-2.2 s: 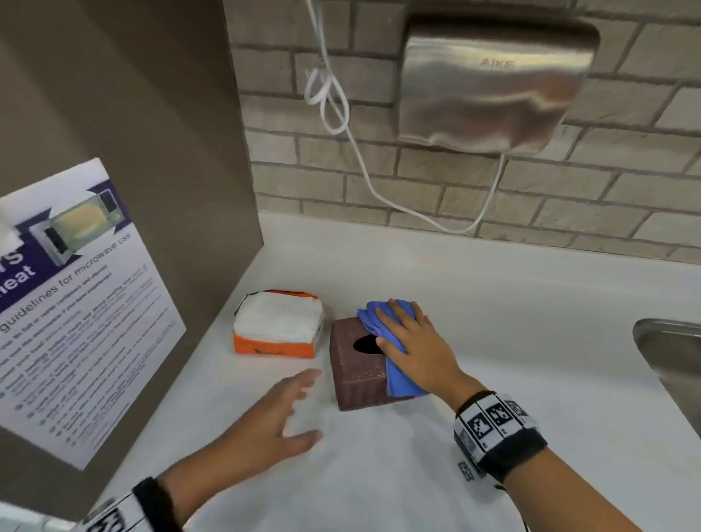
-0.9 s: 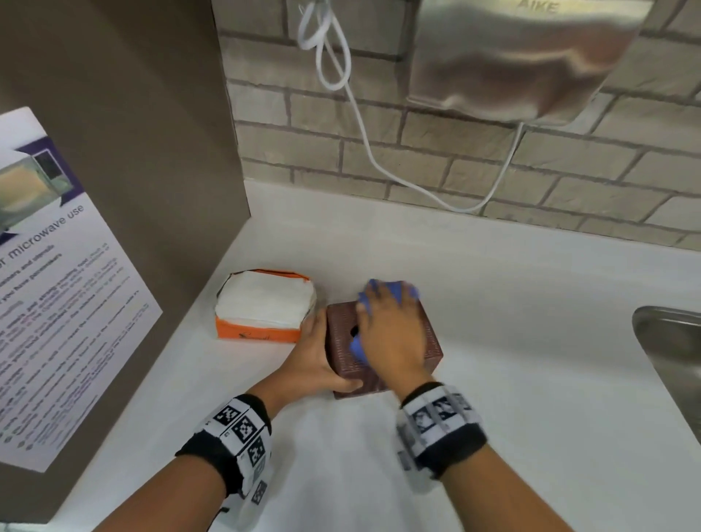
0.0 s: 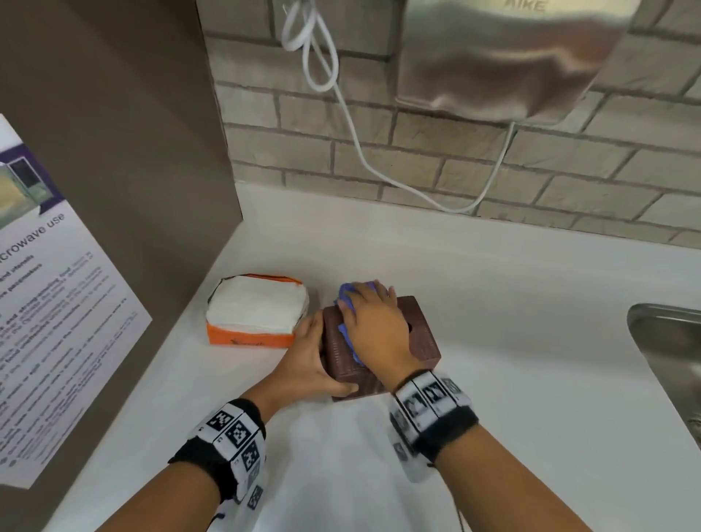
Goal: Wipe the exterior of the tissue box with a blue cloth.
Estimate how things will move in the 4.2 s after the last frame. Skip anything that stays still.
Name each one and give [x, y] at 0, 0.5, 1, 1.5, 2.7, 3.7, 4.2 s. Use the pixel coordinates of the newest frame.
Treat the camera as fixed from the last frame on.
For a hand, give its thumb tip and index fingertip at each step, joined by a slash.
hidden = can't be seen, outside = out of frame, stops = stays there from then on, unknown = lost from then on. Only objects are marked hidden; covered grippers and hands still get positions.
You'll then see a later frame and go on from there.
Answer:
blue cloth: [350, 313] [341, 312] [348, 311] [331, 315] [396, 309] [428, 317] [371, 297]
brown woven tissue box: [380, 347] [392, 345] [392, 342] [391, 339] [364, 347] [380, 331] [375, 331]
flat brown tissue box base panel: hidden hidden hidden hidden hidden [386, 361] [371, 364]
left hand: [358, 388]/[339, 310] [350, 366]/[339, 321] [357, 377]/[342, 320] [358, 365]/[346, 322] [359, 385]/[343, 311] [366, 364]/[353, 299] [354, 367]/[350, 318]
right hand: [345, 308]/[345, 304] [321, 347]/[321, 321] [325, 344]/[330, 316] [321, 342]/[319, 318] [386, 320]/[381, 309] [430, 277]/[423, 284] [369, 323]/[364, 298]

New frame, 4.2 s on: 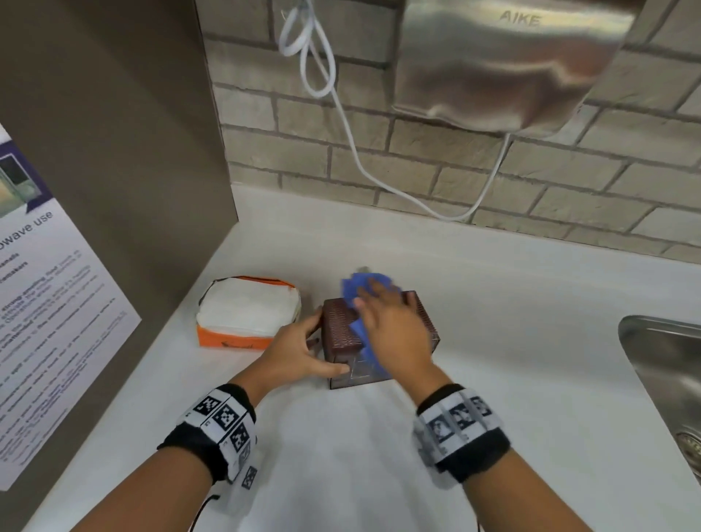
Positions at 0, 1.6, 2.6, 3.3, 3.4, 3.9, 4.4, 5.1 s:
blue cloth: [364, 302] [439, 379] [363, 288] [358, 286] [389, 308] [416, 399] [451, 350] [387, 297]
brown woven tissue box: [367, 336] [354, 312] [347, 333] [347, 335] [359, 328] [352, 305] [365, 328] [351, 339]
flat brown tissue box base panel: [361, 370] [362, 334] [351, 371] [352, 372] [364, 365] [365, 324] [363, 364] [357, 371]
left hand: [344, 372]/[342, 322] [324, 364]/[319, 325] [347, 346]/[341, 300] [354, 351]/[346, 300] [360, 352]/[344, 287] [322, 325]/[314, 285] [332, 357]/[324, 286] [338, 374]/[323, 305]
right hand: [361, 328]/[357, 303] [452, 358]/[428, 357] [347, 293]/[344, 276] [355, 297]/[351, 277] [390, 280]/[383, 273] [402, 358]/[388, 355] [416, 347]/[444, 279] [377, 312]/[375, 296]

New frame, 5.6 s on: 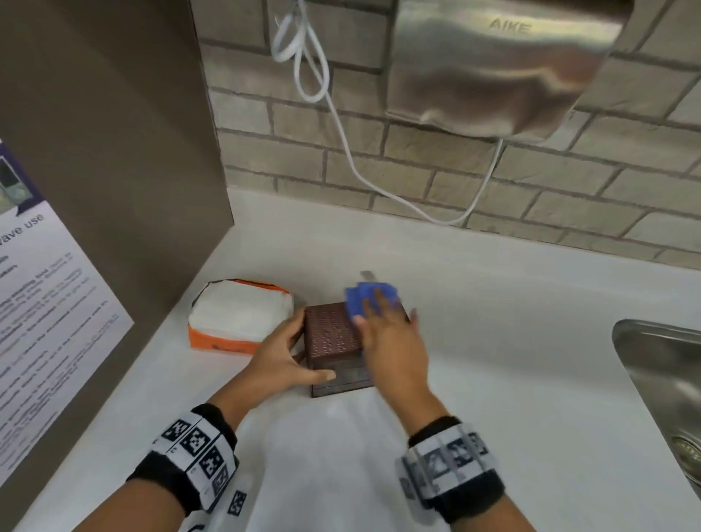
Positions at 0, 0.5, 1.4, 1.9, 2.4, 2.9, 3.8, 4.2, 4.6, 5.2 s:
blue cloth: [369, 299] [369, 299] [403, 331] [425, 365] [432, 343] [419, 362] [425, 359] [434, 360] [388, 331] [378, 317]
brown woven tissue box: [343, 343] [344, 343] [351, 343] [341, 333] [359, 353] [363, 338] [358, 338] [359, 339] [350, 340] [348, 338]
flat brown tissue box base panel: [344, 375] [344, 375] [359, 370] [342, 335] [361, 353] [363, 316] [357, 322] [359, 324] [350, 324] [346, 324]
left hand: [333, 377]/[320, 312] [336, 376]/[320, 309] [331, 370]/[307, 297] [288, 329]/[303, 307] [306, 344]/[325, 327] [314, 305]/[333, 316] [345, 377]/[327, 294] [342, 379]/[316, 293] stops
right hand: [357, 321]/[355, 314] [359, 314]/[359, 302] [384, 305]/[382, 280] [436, 328]/[416, 294] [427, 309]/[411, 274] [421, 341]/[412, 321] [418, 340]/[420, 343] [438, 347]/[438, 334] [375, 324]/[385, 297] [365, 307]/[376, 282]

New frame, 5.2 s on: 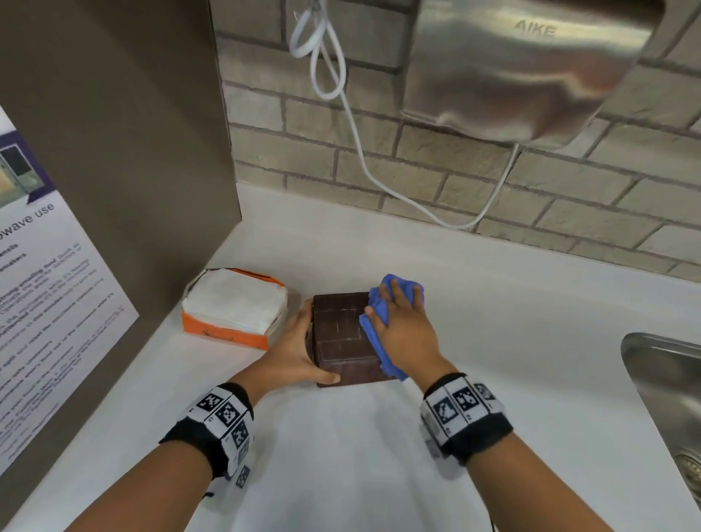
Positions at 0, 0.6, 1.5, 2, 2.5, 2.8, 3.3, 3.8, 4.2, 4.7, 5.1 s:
blue cloth: [383, 320] [344, 307] [400, 335] [359, 322] [357, 333] [386, 336] [433, 316] [359, 335] [427, 315] [387, 323] [333, 320]
brown woven tissue box: [353, 340] [373, 336] [357, 342] [362, 342] [363, 344] [354, 344] [359, 346] [354, 353] [362, 349] [353, 358] [363, 359]
flat brown tissue box base panel: [350, 326] [392, 323] [357, 327] [407, 330] [411, 337] [352, 327] [363, 311] [361, 312] [359, 314] [351, 342] [387, 336]
left hand: [342, 379]/[324, 296] [345, 367]/[320, 300] [336, 382]/[314, 298] [335, 380]/[320, 300] [335, 381]/[318, 304] [338, 384]/[319, 299] [331, 334]/[331, 310] [333, 333]/[330, 313] [331, 349]/[325, 309] [330, 397]/[316, 309] [329, 398]/[322, 319]
right hand: [371, 309]/[383, 285] [321, 333]/[333, 310] [388, 337]/[395, 307] [315, 323]/[314, 298] [313, 340]/[313, 307] [383, 302]/[383, 288] [445, 268]/[428, 280] [309, 321]/[312, 304] [442, 263]/[428, 291] [383, 284]/[381, 275] [319, 345]/[317, 320]

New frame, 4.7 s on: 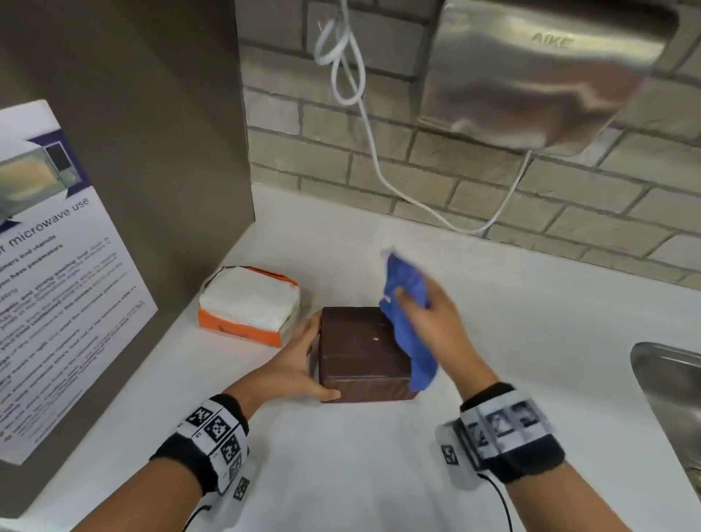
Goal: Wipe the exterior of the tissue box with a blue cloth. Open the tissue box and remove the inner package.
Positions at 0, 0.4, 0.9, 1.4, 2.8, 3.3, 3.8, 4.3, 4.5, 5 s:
blue cloth: [407, 318] [352, 314] [383, 316] [380, 308] [459, 380] stops
brown woven tissue box: [366, 356] [377, 357] [372, 354] [378, 353] [378, 345] [379, 356] [367, 337] [356, 340] stops
flat brown tissue box base panel: [364, 341] [402, 336] [362, 339] [365, 340] [382, 329] [394, 309] [374, 425] [348, 469] [289, 473] [289, 473]
left hand: [342, 394]/[329, 307] [341, 395]/[334, 318] [344, 394]/[339, 312] [341, 390]/[336, 312] [337, 381]/[333, 297] [337, 380]/[333, 297] [340, 374]/[333, 294] [316, 361]/[304, 297] [255, 318]/[269, 291] [239, 318]/[241, 293]
right hand: [397, 284]/[395, 275] [333, 342]/[330, 318] [355, 345]/[359, 320] [355, 333]/[356, 311] [400, 382]/[388, 290] [401, 363]/[402, 277] [438, 445]/[414, 397] [411, 413]/[420, 468] [359, 424]/[342, 427] [262, 299]/[295, 286]

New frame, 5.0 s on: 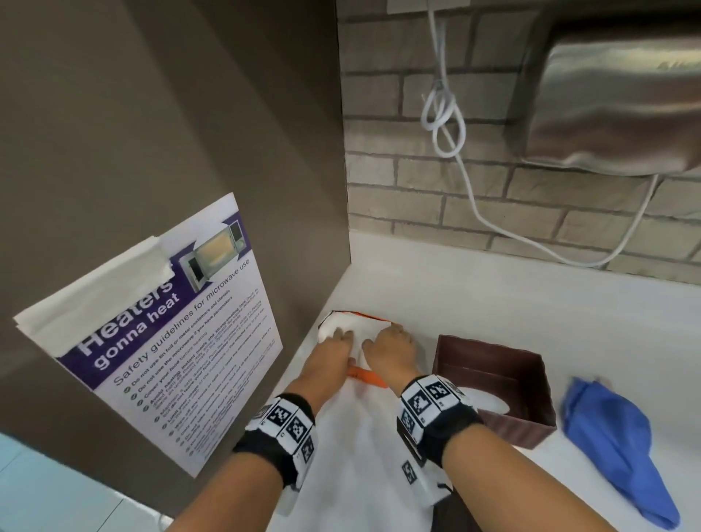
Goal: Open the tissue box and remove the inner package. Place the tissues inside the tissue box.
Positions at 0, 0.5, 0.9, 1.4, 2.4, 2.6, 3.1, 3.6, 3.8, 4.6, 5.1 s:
orange tissue package: [357, 351] [356, 352] [356, 352] [356, 350] [357, 359] [364, 350] [364, 350] [364, 350] [364, 350] [347, 337] [361, 345]
stack of white tissues: [357, 330] [355, 331] [352, 330] [350, 327] [357, 324] [355, 308] [371, 289] [535, 355] [532, 373] [480, 355] [480, 355]
left hand: [349, 356]/[348, 332] [350, 356]/[346, 327] [352, 358]/[348, 332] [351, 358]/[348, 332] [327, 321]/[323, 307] [316, 315]/[314, 307] [317, 268]/[347, 271] [454, 337]/[453, 323] [462, 363]/[460, 342] [410, 327]/[416, 326] [335, 336]/[326, 331]
right hand: [370, 338]/[399, 326] [354, 333]/[386, 335] [360, 332]/[381, 341] [352, 332]/[374, 321] [365, 313]/[378, 294] [370, 295]/[383, 278] [397, 277]/[398, 266] [519, 343]/[537, 341] [519, 366]/[527, 356] [485, 353]/[490, 343] [389, 336]/[399, 323]

